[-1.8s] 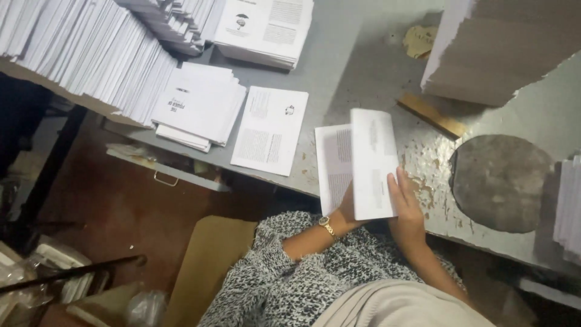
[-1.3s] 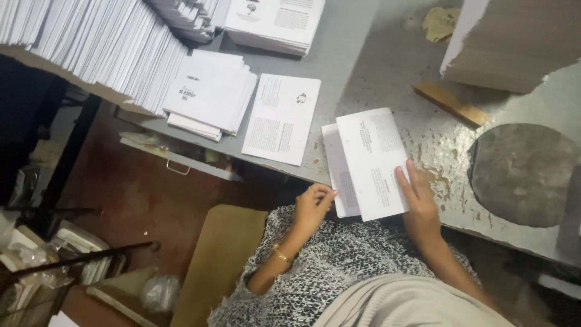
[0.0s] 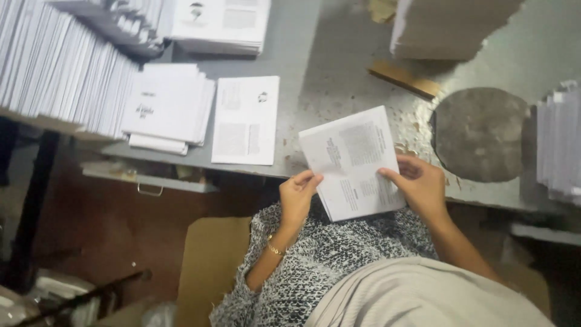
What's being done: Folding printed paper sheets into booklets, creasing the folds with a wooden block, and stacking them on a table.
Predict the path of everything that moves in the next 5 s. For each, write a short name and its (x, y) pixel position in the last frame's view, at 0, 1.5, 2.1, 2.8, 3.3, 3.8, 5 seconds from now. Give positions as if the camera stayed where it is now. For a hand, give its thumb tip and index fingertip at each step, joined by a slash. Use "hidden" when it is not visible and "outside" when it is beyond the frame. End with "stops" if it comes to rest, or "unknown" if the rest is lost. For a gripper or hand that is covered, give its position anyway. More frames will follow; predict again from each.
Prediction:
wooden block: (404, 80) (404, 80) (404, 80) (404, 80) (404, 80) (397, 76) (398, 155)
printed sheet with text and bold headings: (352, 163) (354, 149) (357, 132) (347, 122) (342, 126) stops
left hand: (325, 173)/(319, 168) (324, 161)/(312, 153) (328, 138)/(319, 126) (315, 123)/(301, 110) (360, 136)/(368, 132) (363, 138)/(373, 129) (369, 146)/(352, 100)
right hand: (378, 172)/(392, 155) (406, 155)/(406, 150) (388, 135)/(392, 126) (377, 125)/(383, 119) (375, 128)/(379, 126) (410, 98)/(408, 96) (378, 159)/(385, 156)

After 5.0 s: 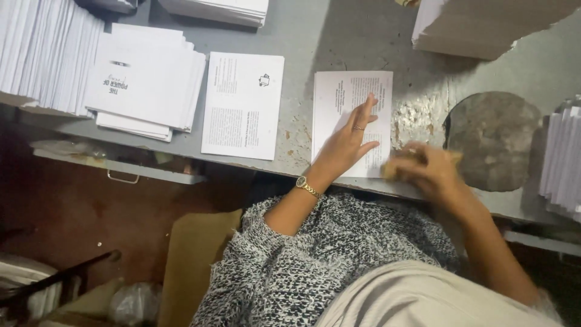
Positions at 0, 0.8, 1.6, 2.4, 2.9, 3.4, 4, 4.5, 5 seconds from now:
wooden block: (419, 164) (432, 103) (443, 101) stops
printed sheet with small round drawing: (242, 105) (242, 105) (246, 102) (367, 133) (350, 127) (353, 132) hidden hidden hidden
printed sheet with large dark picture: hidden hidden hidden (242, 117) (242, 117) (303, 115) (356, 132) (350, 129) (349, 128)
printed sheet with umbrella illustration: hidden hidden hidden hidden hidden (241, 119) (241, 119) (241, 119) (253, 109)
left hand: (379, 146)/(371, 96) (361, 136)/(366, 119) (228, 129)/(222, 125) (397, 229)/(398, 203) (239, 136)/(200, 134) (288, 153)/(294, 158) (373, 205)/(384, 202) (241, 138)/(198, 136) (240, 137)/(232, 136)
right hand: (390, 162)/(394, 157) (393, 102)/(393, 71) (357, 125)/(364, 105) (396, 145)/(398, 127) (342, 152)/(352, 125) (356, 154)/(352, 135) (382, 163)/(373, 149) (347, 153)/(355, 127) (346, 152)/(351, 132)

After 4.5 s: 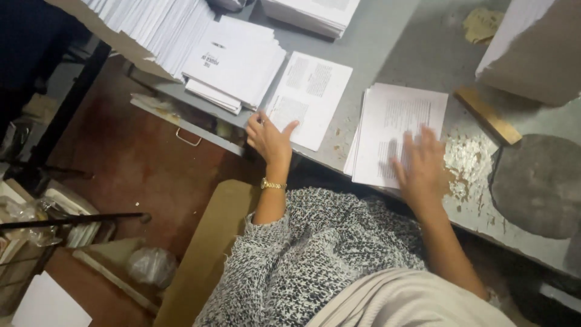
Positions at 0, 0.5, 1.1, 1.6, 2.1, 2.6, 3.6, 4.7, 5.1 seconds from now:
printed sheet with large dark picture: (399, 136) (421, 101) stops
printed sheet with umbrella illustration: (308, 100) (320, 93) (407, 139) (398, 142) (395, 143) (433, 142) (388, 146) (388, 149) (380, 150)
left hand: (298, 124)/(263, 113) (302, 115)/(296, 112) (397, 193)/(414, 198) (372, 138)/(373, 127) (368, 106)/(358, 100) (429, 173)/(439, 141) (349, 176)/(343, 173) (354, 152)/(352, 140) (359, 152)/(350, 145)
right hand: (391, 158)/(405, 134) (391, 157)/(400, 139) (415, 173)/(420, 152) (394, 188)/(401, 164) (388, 200)/(393, 178) (438, 178)/(456, 165) (418, 181)/(409, 159) (415, 182)/(414, 159) (406, 191)/(396, 165)

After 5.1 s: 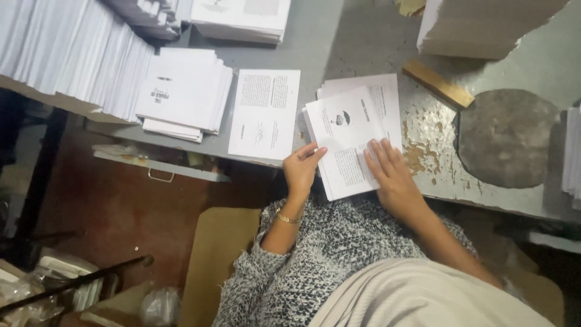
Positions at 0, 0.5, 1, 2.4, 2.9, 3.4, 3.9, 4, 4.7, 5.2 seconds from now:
printed sheet with umbrella illustration: (346, 143) (379, 152) (375, 170) (379, 175) (374, 160) (377, 145) (377, 141) (370, 135) (353, 124) (354, 125)
left hand: (327, 150)/(317, 144) (339, 165)/(327, 158) (334, 171)/(330, 167) (342, 173)/(334, 170) (336, 168)/(327, 163) (349, 150)/(340, 141) (342, 148)/(335, 139) (337, 141)/(329, 133) (340, 133)/(338, 104) (372, 139)/(383, 130)
right hand: (381, 177)/(363, 154) (412, 167)/(424, 152) (429, 181)/(434, 176) (443, 190)/(439, 186) (437, 167)/(433, 166) (415, 147)/(414, 148) (414, 144)/(416, 143) (409, 137)/(413, 139) (387, 125)/(391, 120) (425, 98)/(424, 100)

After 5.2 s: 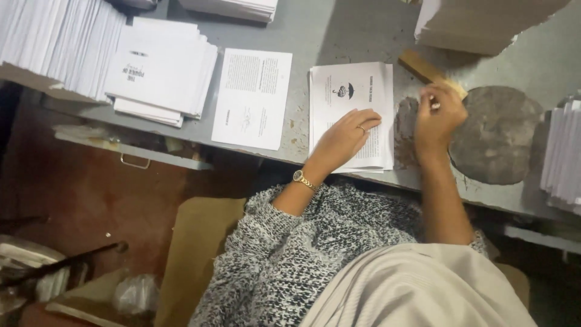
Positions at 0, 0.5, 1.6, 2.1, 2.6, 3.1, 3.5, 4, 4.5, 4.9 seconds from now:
wooden block: (431, 74) (409, 113) (401, 78) (472, 113) (472, 113) (434, 105) (430, 86) (449, 91) stops
printed sheet with umbrella illustration: (350, 115) (352, 119) (351, 113) (349, 128) (351, 130) (349, 125) (347, 127) (348, 126) (335, 172) (398, 152)
left hand: (368, 132)/(379, 123) (371, 138)/(374, 102) (373, 134)/(369, 92) (367, 155)/(370, 130) (369, 155)/(372, 131) (370, 145)/(367, 122) (371, 144)/(366, 121) (367, 140)/(366, 118) (309, 182)/(310, 180) (333, 173)/(337, 157)
right hand: (424, 92)/(423, 93) (402, 120)/(393, 103) (388, 81)/(381, 65) (405, 89)/(400, 86) (398, 89)/(406, 89) (421, 109)/(424, 104) (408, 81)/(411, 70) (411, 85)/(421, 63) (346, 189)/(348, 152) (413, 159)/(422, 146)

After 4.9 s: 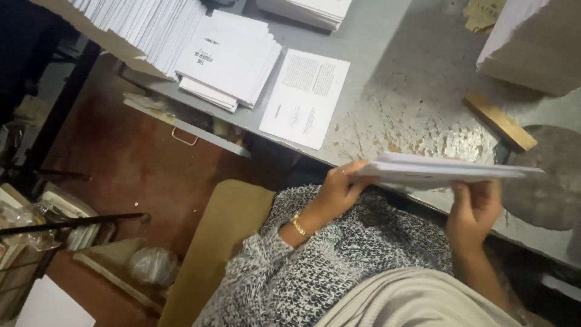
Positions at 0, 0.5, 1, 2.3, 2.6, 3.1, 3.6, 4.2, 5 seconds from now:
printed sheet with umbrella illustration: (440, 171) (413, 141) (393, 139) (429, 84) (429, 84) (429, 84) (429, 84) (429, 84) hidden
printed sheet with 'The Power of' title: (304, 98) (304, 98) (304, 98) (396, 142) (399, 139) (397, 139) (401, 140) (430, 139) (397, 137)
left hand: (371, 178)/(379, 164) (371, 164)/(359, 149) (322, 123)/(311, 118) (397, 195)/(398, 190) (371, 167)/(373, 161) (383, 110)/(381, 89) (357, 95)/(376, 98) (433, 176)/(436, 144) (351, 159)/(344, 166)
right hand: (456, 180)/(468, 168) (430, 173)/(444, 156) (407, 166)/(411, 152) (409, 172)/(407, 160) (412, 171)/(433, 152) (386, 193)/(392, 174) (387, 202)/(403, 165) (436, 179)/(443, 168) (418, 175)/(410, 159)

